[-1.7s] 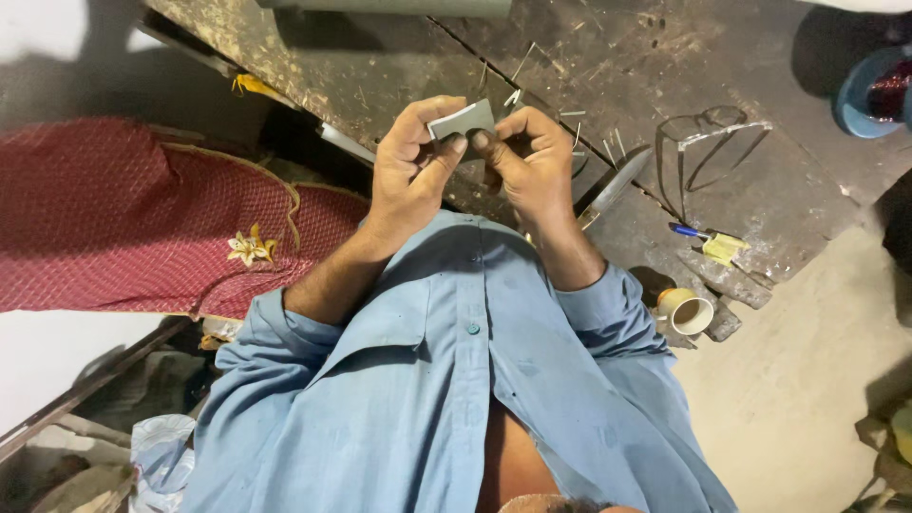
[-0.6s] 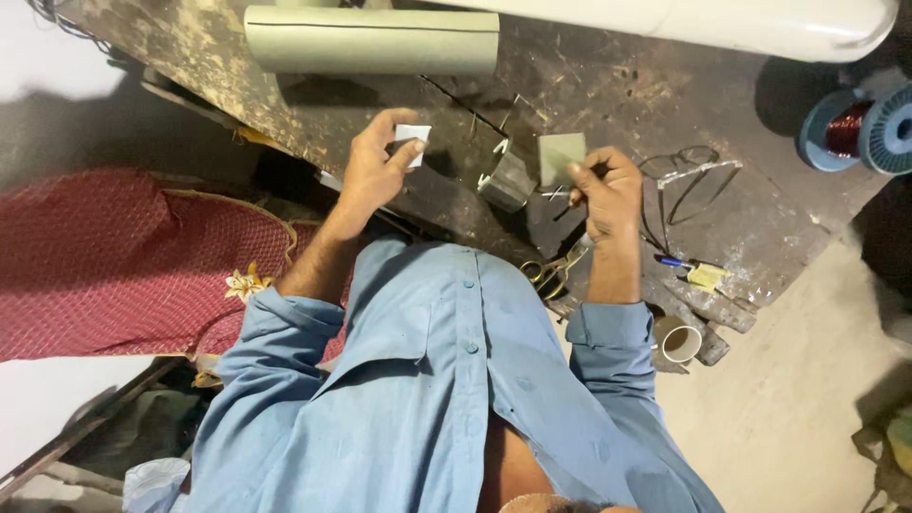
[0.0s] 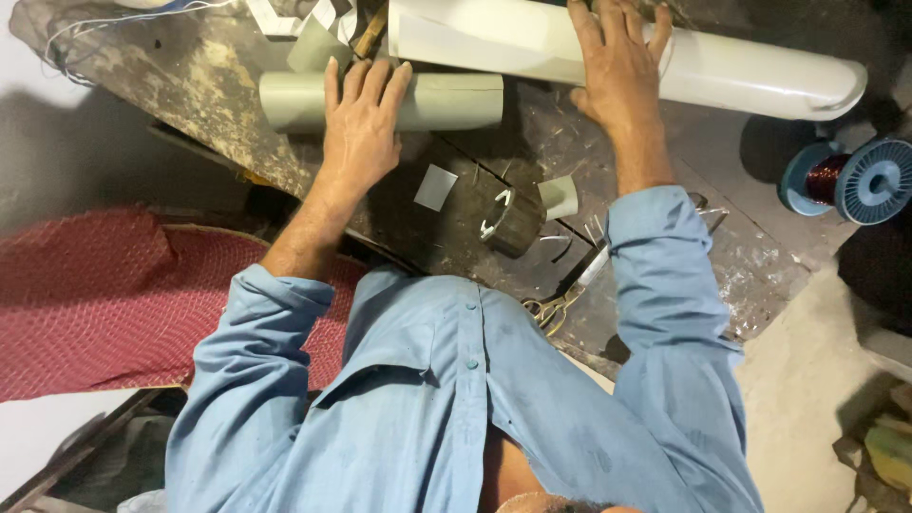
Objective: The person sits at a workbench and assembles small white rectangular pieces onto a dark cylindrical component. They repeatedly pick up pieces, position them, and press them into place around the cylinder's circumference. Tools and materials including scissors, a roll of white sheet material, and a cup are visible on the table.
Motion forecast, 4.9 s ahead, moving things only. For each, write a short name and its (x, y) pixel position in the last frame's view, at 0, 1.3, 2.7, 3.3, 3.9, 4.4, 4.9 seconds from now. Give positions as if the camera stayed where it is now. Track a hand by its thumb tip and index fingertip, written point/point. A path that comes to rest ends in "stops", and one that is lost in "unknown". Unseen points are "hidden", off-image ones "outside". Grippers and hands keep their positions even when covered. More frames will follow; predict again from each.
long roll of white sheet: (624, 60) (583, 35) hidden hidden hidden hidden hidden
wooden workbench drawer: hidden hidden (402, 264) (415, 273) (411, 283) (408, 290) (437, 295)
left hand: (393, 133)/(405, 63) (424, 135)/(446, 83) (350, 245)/(340, 244) (391, 277)/(403, 254) (393, 284)/(394, 280) (401, 290)/(390, 282) (432, 256)/(425, 248)
right hand: (570, 99)/outside (534, 85)/outside (508, 294)/(518, 291) (450, 316)/(469, 292) (463, 329)/(464, 320) (463, 340)/(462, 327) (528, 308)/(529, 295)

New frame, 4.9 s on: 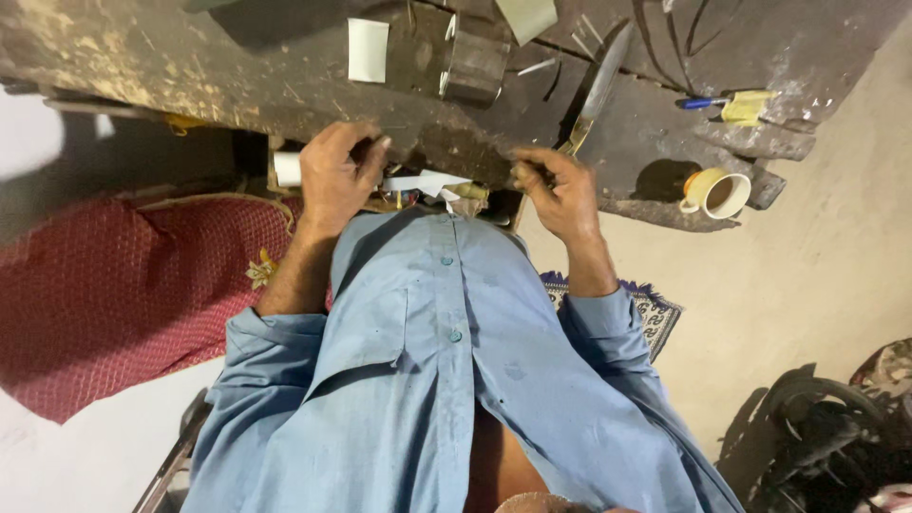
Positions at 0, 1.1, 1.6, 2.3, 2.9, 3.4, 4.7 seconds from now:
small white rectangular paper piece: (368, 50) (368, 50) (363, 44) (377, 57) (375, 57) (335, 31) (453, 105)
left hand: (384, 141)/(371, 134) (363, 66)/(332, 8) (364, 57)/(349, 3) (380, 77)/(366, 20) (373, 77)/(357, 23) (328, 13)/(325, 11) (447, 96)/(450, 80)
right hand: (519, 168)/(516, 153) (516, 131)/(525, 112) (531, 89)/(546, 58) (474, 108)/outside (472, 96)/outside (482, 87)/outside (465, 99)/(472, 82)

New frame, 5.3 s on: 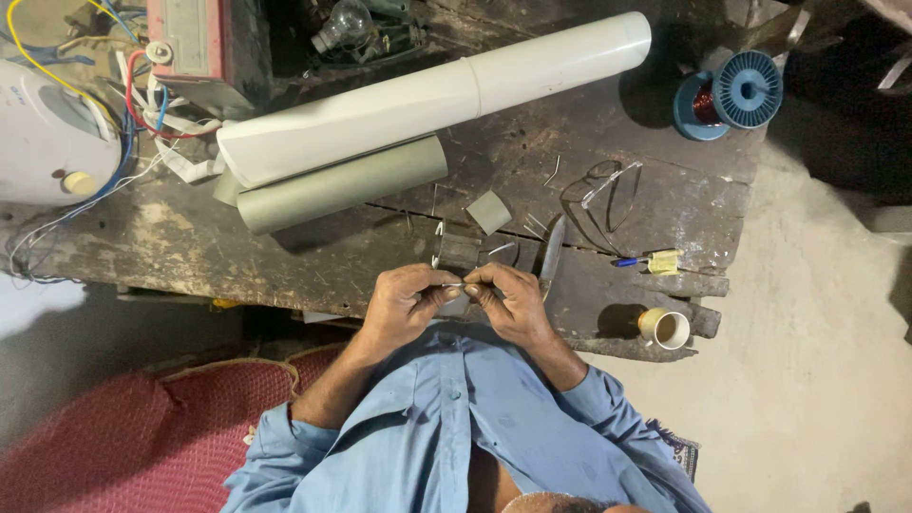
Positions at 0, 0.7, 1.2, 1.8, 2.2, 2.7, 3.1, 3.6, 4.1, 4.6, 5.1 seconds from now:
small white rectangular paper piece: (455, 294) (455, 278) (455, 314) (466, 300) (455, 338) (451, 292) (442, 308) (466, 318) (479, 317) (515, 284) (506, 273)
dark cylindrical motor stator: (459, 248) (459, 248) (459, 248) (459, 248) (459, 248) (459, 248) (459, 248) (459, 248) (459, 248) (453, 256) (433, 272)
left hand: (457, 290)/(456, 280) (451, 271)/(451, 269) (454, 317)/(448, 309) (458, 293)/(449, 290) (451, 312)/(456, 317) (448, 281)/(443, 283) (432, 294)/(426, 299) (453, 313)/(448, 310) (465, 311)/(450, 292) (466, 284)/(463, 220) (452, 308)/(415, 236)
right hand: (468, 286)/(470, 281) (474, 269)/(468, 265) (466, 311)/(466, 300) (489, 286)/(488, 281) (465, 318)/(459, 300) (461, 272)/(456, 267) (495, 283)/(495, 281) (473, 320)/(475, 311) (488, 335)/(492, 302) (516, 304)/(529, 273) (506, 294)/(519, 258)

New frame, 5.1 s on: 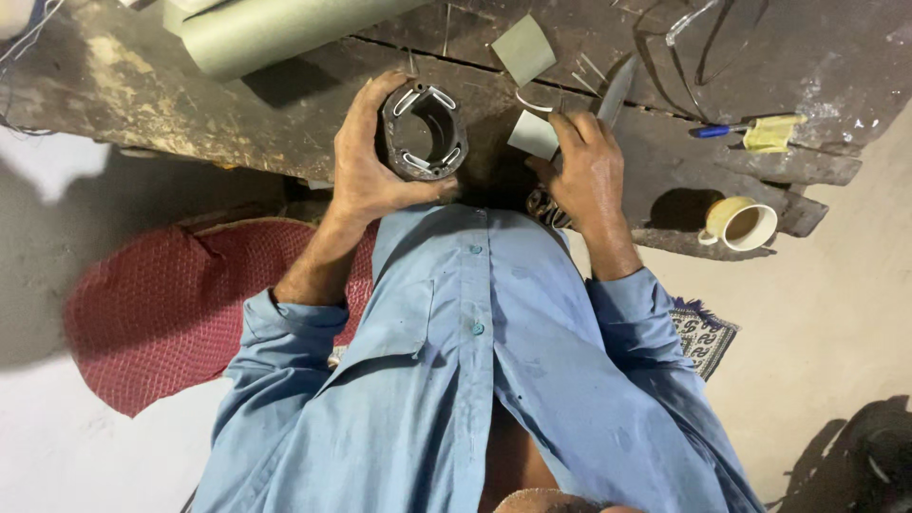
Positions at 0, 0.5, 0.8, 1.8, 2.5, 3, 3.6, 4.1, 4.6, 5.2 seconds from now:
dark cylindrical motor stator: (423, 133) (401, 124) (411, 128) (451, 131) (491, 159) (502, 192) (482, 190) (494, 193) (506, 219) (533, 235)
left hand: (450, 180)/(399, 79) (434, 170)/(377, 76) (441, 176)/(389, 78) (471, 189)/(438, 77) (482, 217)/(503, 103) (487, 248)/(524, 134) (481, 244)/(495, 128) (497, 248)/(495, 126) (537, 259)/(484, 177) (560, 265)/(498, 213)
right hand: (531, 163)/(552, 114) (532, 163)/(554, 104) (536, 152)/(558, 101) (533, 132)/(546, 91) (552, 196)/(558, 158) (554, 212)/(551, 172) (544, 211)/(535, 166) (555, 201)/(541, 161) (556, 195)/(533, 166) (543, 206)/(524, 180)

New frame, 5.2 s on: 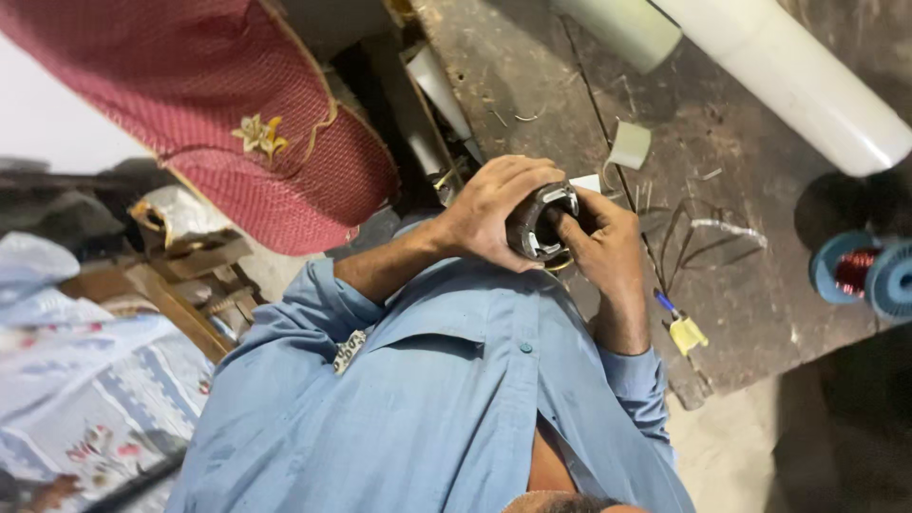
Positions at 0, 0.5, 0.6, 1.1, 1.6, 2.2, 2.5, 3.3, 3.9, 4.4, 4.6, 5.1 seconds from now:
dark cylindrical motor stator: (543, 222) (547, 227) (551, 227) (598, 209) (584, 226) (590, 241) (586, 239) (571, 213) (564, 186) (564, 181) (568, 178) (560, 179)
left hand: (540, 259)/(557, 173) (541, 259)/(565, 180) (542, 261)/(573, 179) (576, 169)/(621, 112) (582, 196)/(631, 177) (589, 218)/(634, 190) (589, 215)/(633, 185) (527, 225)/(622, 181) (528, 220)/(597, 151) (528, 217)/(597, 153) (535, 215)/(601, 147) (525, 211)/(597, 145)
right hand: (559, 217)/(562, 192) (564, 208)/(563, 186) (568, 212)/(569, 186) (614, 229)/(647, 210) (594, 250)/(626, 245) (598, 263)/(632, 260) (592, 261)/(628, 253) (588, 222)/(603, 218) (569, 241)/(562, 234) (560, 247)/(559, 240) (554, 243)/(554, 238) (553, 243)/(556, 237)

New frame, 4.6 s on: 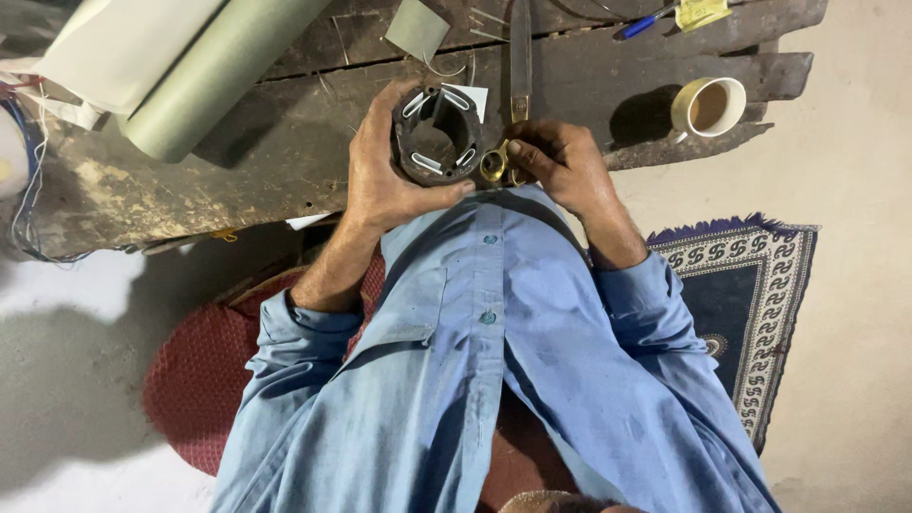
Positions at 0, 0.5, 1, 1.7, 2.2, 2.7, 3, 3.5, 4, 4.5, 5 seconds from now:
dark cylindrical motor stator: (437, 134) (439, 135) (446, 136) (438, 139) (428, 136) (438, 116) (450, 139) (446, 172) (452, 170) (454, 169) (459, 166)
left hand: (468, 182)/(412, 83) (464, 179)/(409, 85) (481, 190)/(446, 104) (466, 174)/(411, 100) (468, 175)/(392, 91) (457, 157)/(408, 110) (444, 170)/(388, 114) (433, 192)/(393, 162) (422, 172)/(399, 139) (440, 182)/(390, 142) (449, 242)/(428, 111)
right hand: (515, 144)/(511, 135) (513, 147)/(510, 133) (504, 148)/(501, 131) (493, 161)/(484, 138) (493, 167)/(453, 113) (475, 178)/(482, 84) (487, 173)/(496, 97) (488, 188)/(490, 156) (485, 190)/(498, 142) (485, 185)/(502, 150) (489, 179)/(505, 139)

